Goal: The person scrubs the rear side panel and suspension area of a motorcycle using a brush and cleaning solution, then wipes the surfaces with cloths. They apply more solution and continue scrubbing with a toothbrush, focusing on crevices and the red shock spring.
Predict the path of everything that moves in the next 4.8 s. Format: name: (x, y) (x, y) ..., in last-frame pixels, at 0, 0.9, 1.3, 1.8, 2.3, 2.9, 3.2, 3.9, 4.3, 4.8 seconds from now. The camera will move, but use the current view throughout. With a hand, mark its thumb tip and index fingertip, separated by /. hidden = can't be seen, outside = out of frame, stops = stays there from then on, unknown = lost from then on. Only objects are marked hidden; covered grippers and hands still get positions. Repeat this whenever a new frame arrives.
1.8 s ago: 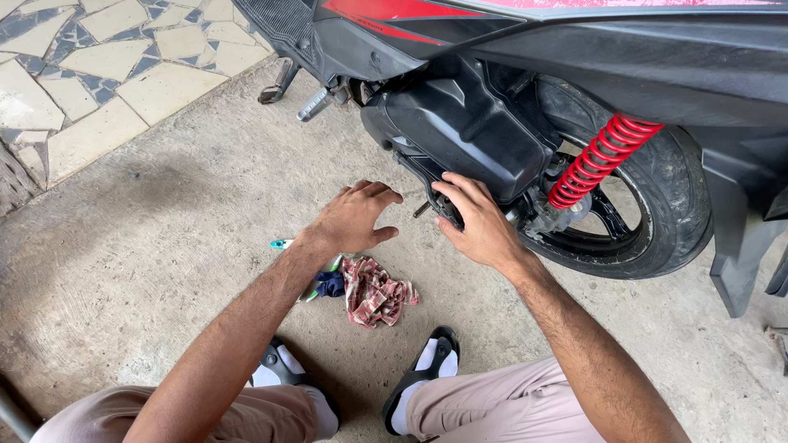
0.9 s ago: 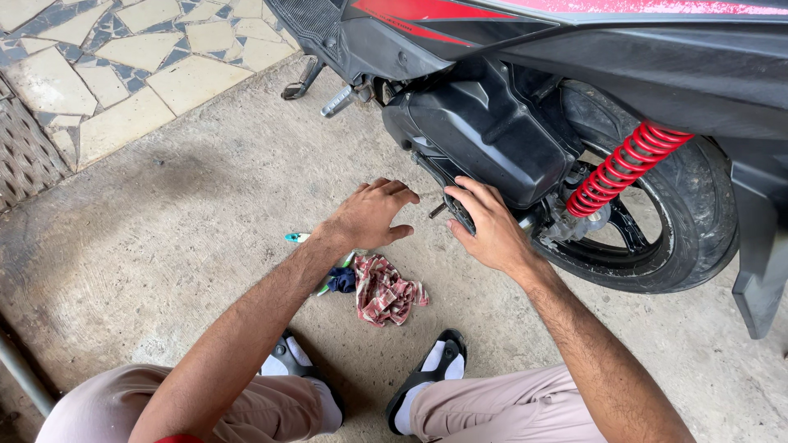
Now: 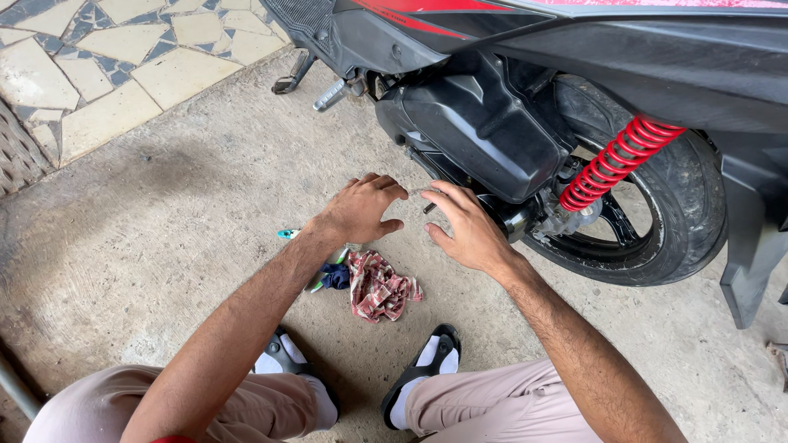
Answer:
white paintbrush with teal handle tip: (291, 234) (291, 234) (301, 234) (320, 227) (350, 183) (548, 131) (593, 104) (581, 97) (574, 93) (578, 89)
left hand: (398, 229)/(402, 195) (336, 240)/(333, 219) (335, 242)/(340, 219) (340, 240)/(341, 209) (354, 178)/(335, 161) (481, 149)/(474, 140) (530, 140)/(526, 113) (531, 124)/(527, 101) stops
right hand: (427, 229)/(425, 194) (357, 231)/(351, 214) (354, 241)/(350, 225) (357, 225)/(353, 207) (377, 201)/(372, 162) (558, 164)/(570, 142) (587, 145)/(603, 113) (580, 92)/(585, 90) (577, 153)/(587, 112) (578, 115)/(594, 100)

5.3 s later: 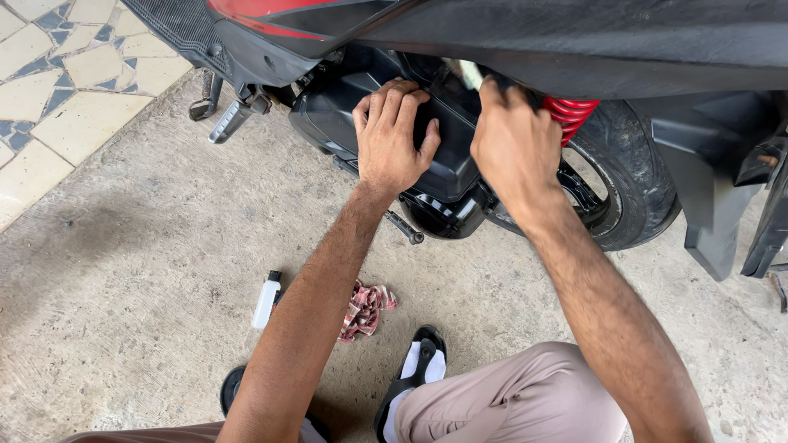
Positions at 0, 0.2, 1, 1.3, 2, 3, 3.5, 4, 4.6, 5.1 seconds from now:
white paintbrush with teal handle tip: (469, 74) (472, 74) (484, 77) (488, 78) hidden (487, 73) (490, 73) (468, 64) (379, 138) (456, 155)
left hand: (433, 121)/(424, 95) (434, 120)/(423, 94) (432, 118)/(434, 81) (435, 118)/(430, 83) (443, 119)/(438, 85) (446, 122)/(436, 92) (441, 124)/(431, 96) (414, 144)/(411, 139) (315, 143)/(312, 138) (352, 171)/(346, 161)
right hand: (489, 110)/(496, 82) (498, 97)/(507, 65) (493, 102)/(499, 61) (505, 124)/(504, 90) (515, 112)/(519, 69) (507, 105)/(507, 89) (509, 114)/(508, 95) (487, 115)/(488, 86) (411, 187)/(409, 162) (485, 209)/(479, 182)

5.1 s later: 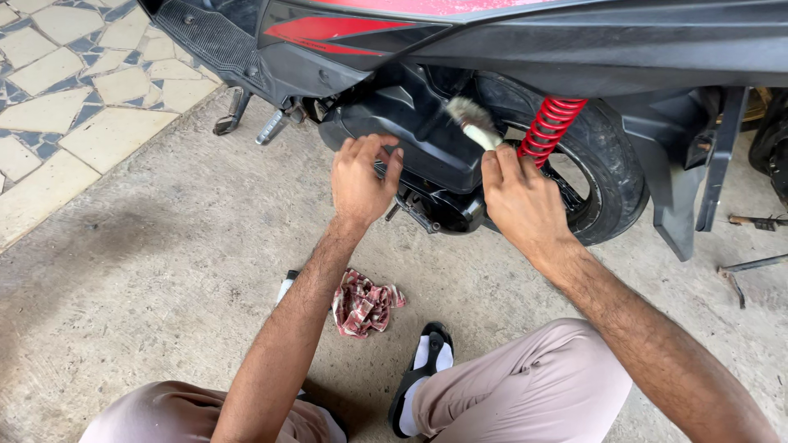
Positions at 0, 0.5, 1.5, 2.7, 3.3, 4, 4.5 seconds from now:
white paintbrush with teal handle tip: (481, 135) (577, 193) (599, 188) (588, 174) (572, 189) (569, 205) (572, 213)
left hand: (397, 151)/(393, 144) (476, 179)/(473, 169) (519, 207)/(518, 188) (510, 215)/(503, 190) (507, 217)/(500, 192) (493, 224)/(494, 202) (486, 230)/(489, 205)
right hand: (504, 177)/(499, 155) (600, 215)/(595, 200) (594, 191)/(597, 182) (583, 173)/(580, 165) (572, 193)/(564, 186) (567, 209)/(563, 205) (574, 216)/(566, 215)

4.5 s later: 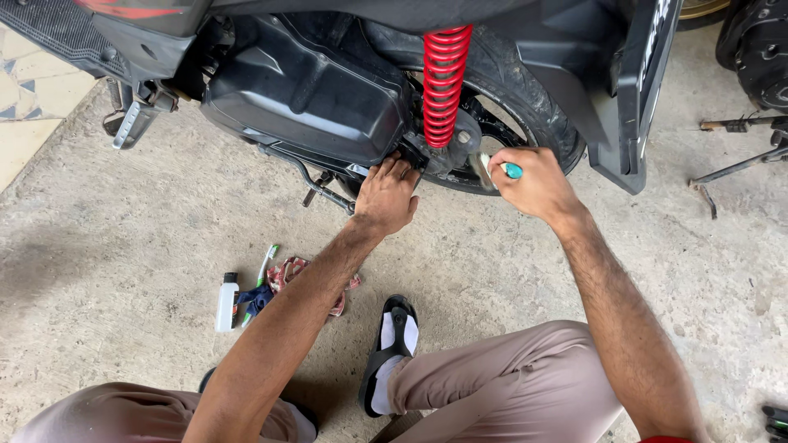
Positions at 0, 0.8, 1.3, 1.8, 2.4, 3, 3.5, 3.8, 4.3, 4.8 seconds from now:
white paintbrush with teal handle tip: (495, 166) (414, 176) (394, 182) (389, 174) (406, 185) (406, 187) (410, 181) (408, 182) (380, 184) (395, 182)
left hand: (413, 199)/(412, 171) (391, 201)/(388, 188) (371, 203)/(370, 191) (369, 207)/(369, 185) (369, 210)/(367, 187) (368, 209)/(366, 189) (372, 213)/(367, 192) (374, 214)/(366, 192) (374, 212)/(365, 197) (368, 208)/(362, 198)
right hand: (498, 169)/(490, 169) (409, 203)/(416, 189) (383, 208)/(394, 195) (384, 204)/(390, 192) (398, 209)/(409, 203) (399, 210)/(405, 203) (399, 200)/(408, 195) (397, 200)/(406, 193) (376, 215)/(381, 203) (393, 209)/(398, 202)

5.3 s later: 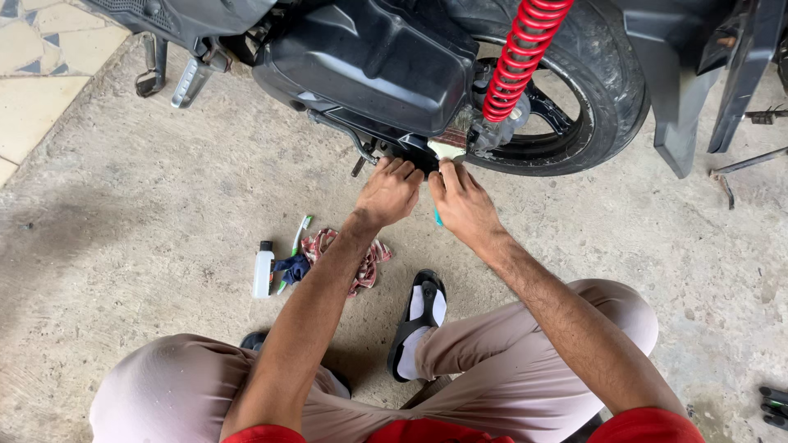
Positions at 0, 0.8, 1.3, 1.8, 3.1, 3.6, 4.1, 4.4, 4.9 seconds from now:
white paintbrush with teal handle tip: (447, 153) (478, 169) (481, 164) (490, 190) (561, 145) (578, 123) (576, 129) (562, 143) (328, 88)
left hand: (413, 186)/(412, 180) (422, 195)/(419, 183) (424, 200)/(419, 191) (425, 201)/(420, 191) (456, 190)/(468, 155) (455, 179)/(470, 154) (468, 182)/(477, 150) (455, 167)/(446, 157) (332, 183)/(322, 162)
right hand: (445, 189)/(443, 174) (469, 192)/(472, 187) (480, 191)/(479, 183) (482, 198)/(486, 196) (557, 150)/(559, 141) (568, 131)/(572, 119) (580, 134)/(567, 131) (564, 161)/(561, 148) (354, 135)/(337, 119)

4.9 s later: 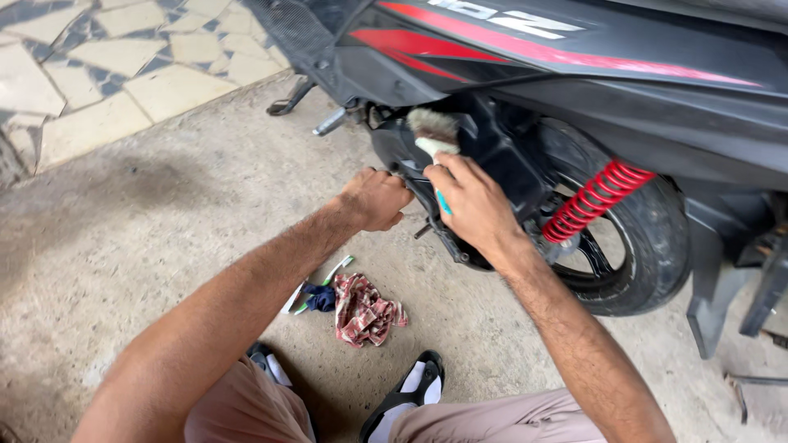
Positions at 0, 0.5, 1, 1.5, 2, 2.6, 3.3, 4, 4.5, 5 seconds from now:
white paintbrush with teal handle tip: (437, 150) (405, 129) (351, 139) (385, 119) (373, 115) (355, 139) (353, 128) (352, 146) (390, 187) (389, 200)
left hand: (398, 221)/(397, 202) (320, 191)/(319, 187) (290, 155)/(288, 152) (320, 150)/(317, 140) (319, 155)/(310, 147) (299, 161)/(299, 156) (290, 165)/(295, 166) (302, 178)/(303, 174) (335, 199)/(337, 183) (346, 207)/(344, 194)
right hand: (439, 190)/(433, 174) (412, 140)/(403, 134) (367, 165)/(351, 155) (381, 152)/(374, 137) (372, 124)/(364, 118) (357, 166)/(349, 158) (354, 149)/(354, 142) (350, 153)/(353, 150) (392, 206)/(391, 198) (397, 222)/(385, 215)

